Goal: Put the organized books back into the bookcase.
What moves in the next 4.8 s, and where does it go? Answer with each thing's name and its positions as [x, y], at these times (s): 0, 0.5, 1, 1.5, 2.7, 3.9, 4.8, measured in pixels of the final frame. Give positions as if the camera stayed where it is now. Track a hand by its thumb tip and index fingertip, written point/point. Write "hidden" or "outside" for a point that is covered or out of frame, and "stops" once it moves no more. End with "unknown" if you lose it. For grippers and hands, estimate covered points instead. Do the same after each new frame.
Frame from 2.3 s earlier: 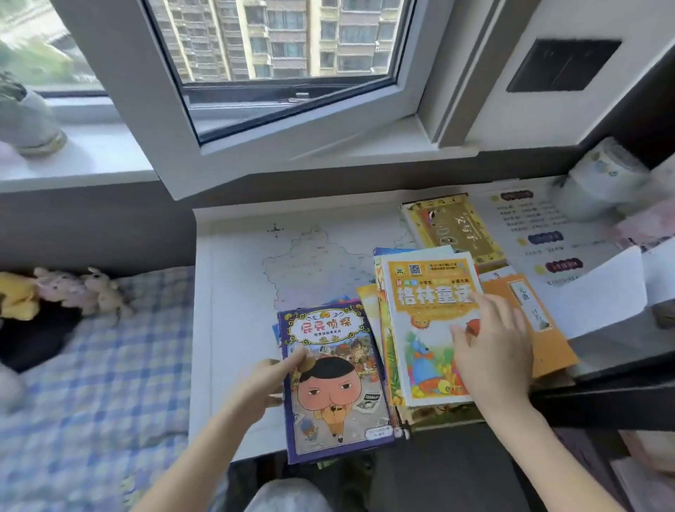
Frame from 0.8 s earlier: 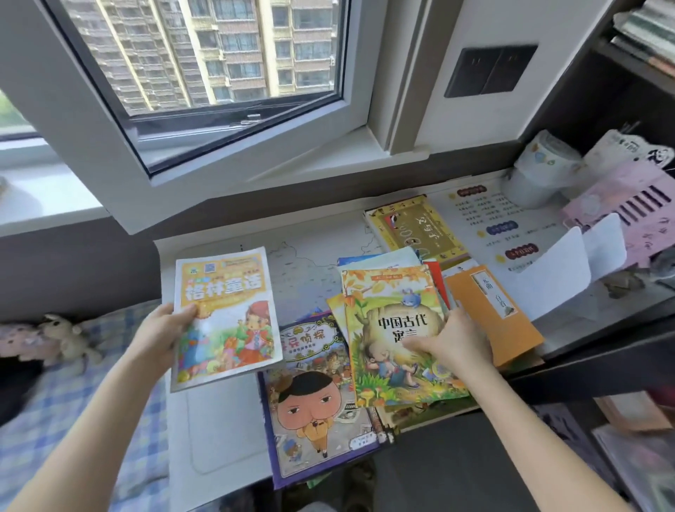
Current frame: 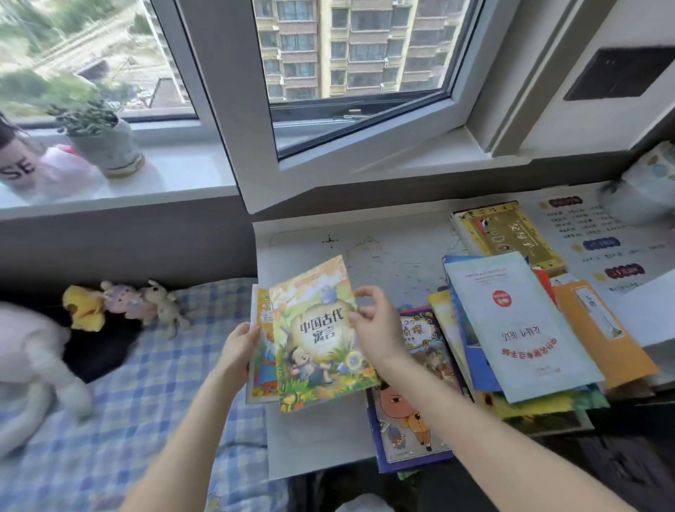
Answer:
yellow-green Chinese fables book: [320, 334] [301, 315] [305, 314] [305, 314] [305, 314] [305, 314] hidden
pale blue booklet with red lettering: [520, 323] [520, 323] [505, 324] [610, 295] [297, 292] [303, 299] [277, 336]
blue Andersen fairy tales book: [475, 354] [475, 354] [475, 354] [488, 326] [260, 329] [271, 286] hidden
green Aesop's fables book: [548, 403] [548, 403] [548, 403] [548, 403] [529, 340] [498, 322] [326, 286]
red book with soldier silhouette: [544, 283] [544, 283] [544, 283] hidden [509, 271] [497, 242] [367, 232]
left hand: [258, 323]/[267, 331] [269, 301]/[264, 312] [431, 296]/[427, 303] [448, 313]/[446, 311] [267, 298]/[273, 297] [289, 325]/[271, 316] [305, 276]/[308, 280]
right hand: [349, 310]/[352, 295] [340, 309]/[327, 289] [530, 338]/[558, 343] outside/[661, 267] [439, 285]/[437, 271] [515, 300]/[519, 291] [353, 266]/[358, 265]

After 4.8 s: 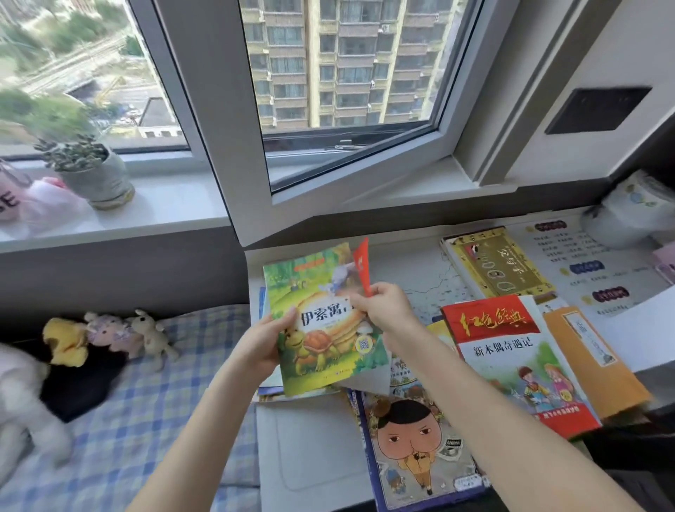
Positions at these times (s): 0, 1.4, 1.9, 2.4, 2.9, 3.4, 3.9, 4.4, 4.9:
green Aesop's fables book: [322, 320] [298, 329] [298, 325] [298, 325] [298, 325] [295, 331] [294, 330] [280, 321] [304, 326]
red book with soldier silhouette: [362, 264] [371, 290] [515, 325] [547, 363] [463, 307] [409, 271] [394, 270] stops
red and white classics storybook: [517, 361] [517, 361] [517, 361] [525, 376] [450, 379] [401, 316] stops
left hand: [300, 311]/[303, 314] [275, 331]/[262, 326] [436, 342]/[439, 351] [482, 341]/[474, 351] [361, 292]/[378, 312] [281, 316]/[266, 343] [284, 319]/[265, 341] [269, 341]/[258, 317] [297, 337]/[279, 302]
right hand: [349, 300]/[354, 300] [389, 300]/[392, 296] [552, 334]/[543, 323] [545, 374]/[540, 371] [446, 310]/[442, 301] [428, 277]/[442, 265] [316, 327]/[321, 326] [302, 326]/[308, 306] [320, 338]/[324, 307]

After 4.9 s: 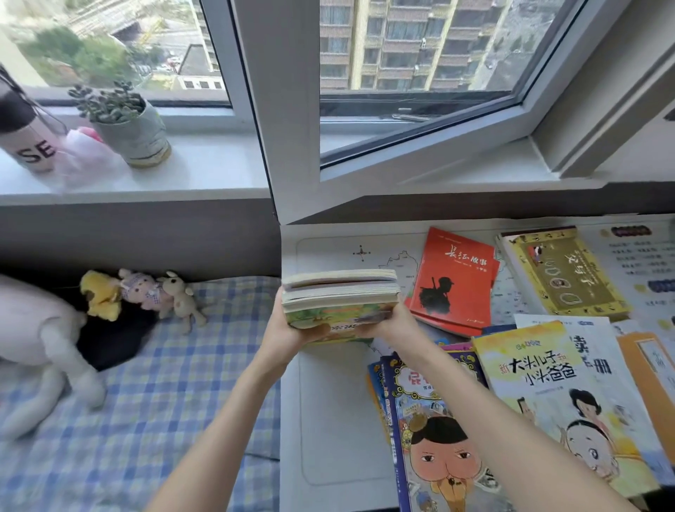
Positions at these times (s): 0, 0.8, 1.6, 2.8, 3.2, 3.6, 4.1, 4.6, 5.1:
yellow-green Chinese fables book: hidden hidden [374, 252] [337, 316] [339, 327] [339, 310] [333, 309] [337, 318] hidden
yellow book with cartoon family: [559, 406] [559, 406] [559, 406] [559, 406] [559, 406] [559, 406] [556, 413] [505, 308] [334, 308]
left hand: [333, 335]/[316, 291] [312, 290]/[305, 259] [304, 269]/[312, 280] [332, 302]/[316, 267] [332, 320]/[316, 283] [343, 257]/[323, 268] [331, 275]/[311, 292] [302, 272]/[305, 293] [287, 285]/[303, 299]
right hand: [356, 336]/[362, 300] [372, 277]/[367, 269] [413, 227]/[406, 225] [364, 283]/[397, 243] [356, 317]/[367, 280] [391, 288]/[407, 261] [551, 388]/[596, 379] [521, 277]/[519, 286] [362, 289]/[358, 294]

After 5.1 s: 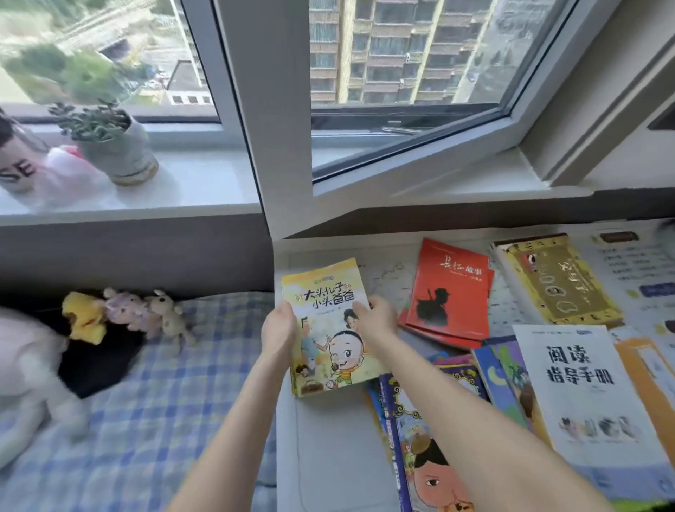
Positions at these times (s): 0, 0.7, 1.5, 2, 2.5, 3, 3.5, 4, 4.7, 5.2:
yellow book with cartoon family: [331, 327] [307, 329] stops
white reading guide booklet: [591, 406] [597, 416] [388, 334] [337, 326] [342, 329] stops
purple and green puppy house book: [522, 385] [522, 385] [522, 385] [570, 424] [583, 425] [572, 430] [668, 364] outside outside outside
blue and pastel book with moon: [496, 380] [496, 380] [496, 380] [496, 380] [549, 438] [541, 372] outside outside outside hidden
dark blue Little Prince book: hidden hidden hidden hidden hidden hidden [620, 495] [560, 422] [668, 304] hidden
left hand: [281, 304]/[298, 317] [483, 360]/[485, 376] [339, 329]/[350, 325] [319, 320]/[304, 305] [478, 379]/[475, 387] [515, 364]/[508, 387] [608, 320]/[609, 321] [497, 361]/[491, 348] outside [666, 390]/[643, 360]
right hand: [358, 304]/[354, 310] [580, 385]/[634, 389] [437, 325]/[431, 314] [547, 385]/[580, 365] [592, 413]/[634, 410] [592, 414]/[596, 433] outside outside outside outside

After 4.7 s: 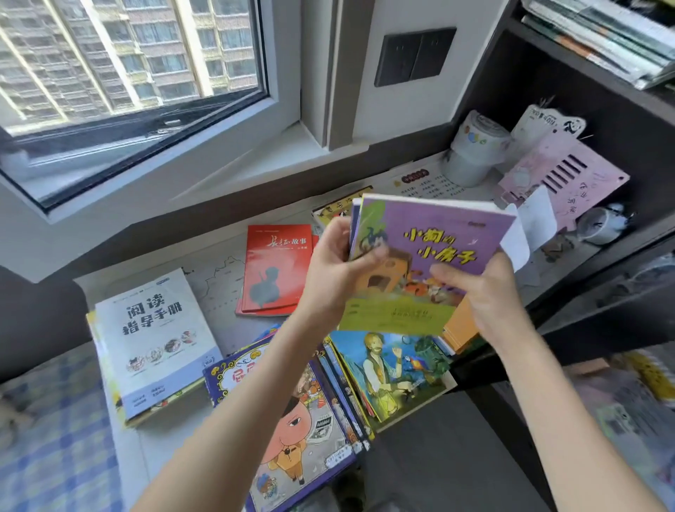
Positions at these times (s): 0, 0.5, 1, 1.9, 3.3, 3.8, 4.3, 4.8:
purple and green puppy house book: [417, 269] [405, 302] [399, 354] [418, 304] hidden hidden hidden hidden
teal illustrated book with yellow spine: [395, 369] [395, 369] [350, 292] [410, 234] hidden hidden hidden hidden
left hand: [388, 255]/[373, 237] [386, 291]/[374, 274] [357, 340]/[353, 347] [395, 308]/[370, 269] unknown
right hand: [426, 272]/[441, 240] [409, 305]/[420, 278] [392, 323]/[399, 311] [418, 299]/[430, 260] unknown

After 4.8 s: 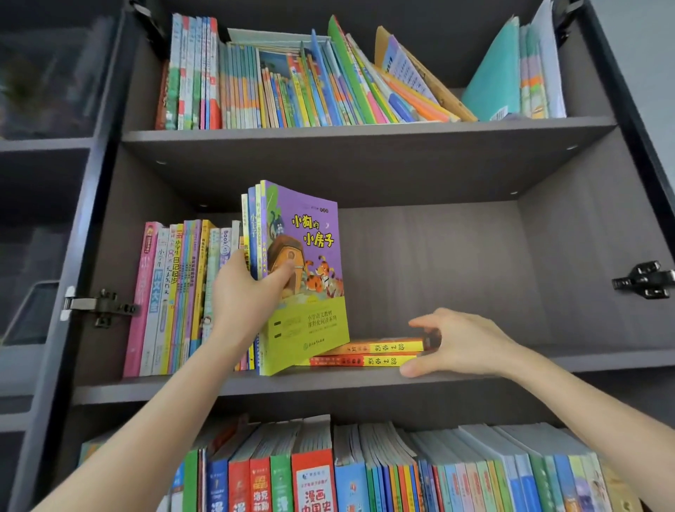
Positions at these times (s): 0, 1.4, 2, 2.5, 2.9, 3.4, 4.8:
purple and green puppy house book: [303, 274] [235, 260] [195, 238] [309, 257] [342, 296] [338, 296] [329, 330]
blue and pastel book with moon: [259, 232] [173, 219] [128, 188] [267, 213] [330, 263] [332, 297] hidden
dark blue Little Prince book: [252, 232] [152, 223] [98, 188] [249, 212] [320, 262] [322, 296] [303, 337]
teal illustrated book with yellow spine: [245, 230] [153, 221] [101, 188] [248, 211] [316, 259] [318, 297] [291, 228]
pair of yellow-spined red and orange books: [364, 353] [333, 295] [285, 298] [283, 278] stops
left hand: [289, 255]/[268, 260] [214, 242]/[200, 256] [174, 214]/[160, 224] [293, 228]/[279, 239] [344, 270]/[328, 272] [318, 271]/[323, 290] [267, 206]/[270, 225]
right hand: [397, 369]/[402, 316] [357, 249]/[376, 242] [274, 346]/[312, 295] [352, 242]/[350, 243] [340, 264]/[323, 280] [311, 298]/[320, 268] [367, 255]/[363, 263]

